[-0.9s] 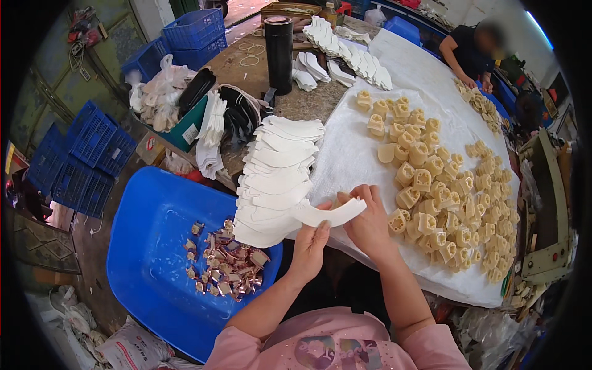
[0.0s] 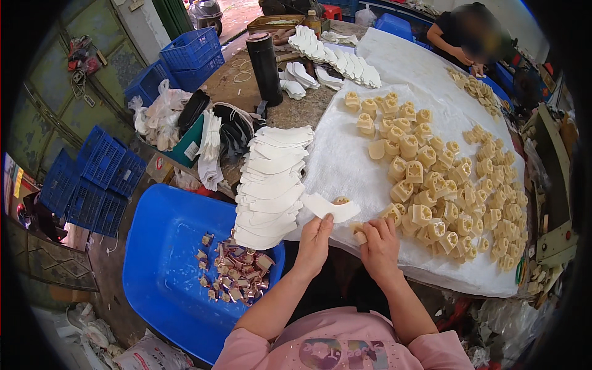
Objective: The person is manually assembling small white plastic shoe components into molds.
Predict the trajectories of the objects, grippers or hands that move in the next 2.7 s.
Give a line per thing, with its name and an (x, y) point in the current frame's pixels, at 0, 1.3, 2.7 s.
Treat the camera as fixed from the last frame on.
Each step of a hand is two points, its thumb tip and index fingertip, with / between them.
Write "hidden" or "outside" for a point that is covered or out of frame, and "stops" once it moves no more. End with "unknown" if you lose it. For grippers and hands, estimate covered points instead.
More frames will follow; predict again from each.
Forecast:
curved white cover strip: (331, 209) (332, 243) hidden
beige plastic heel block: (360, 233) (363, 256) (355, 254)
left hand: (328, 218)/(335, 211) (334, 250)/(349, 233) (340, 256)/(345, 249)
right hand: (367, 241)/(365, 225) (362, 257)/(373, 245) (364, 268)/(359, 259)

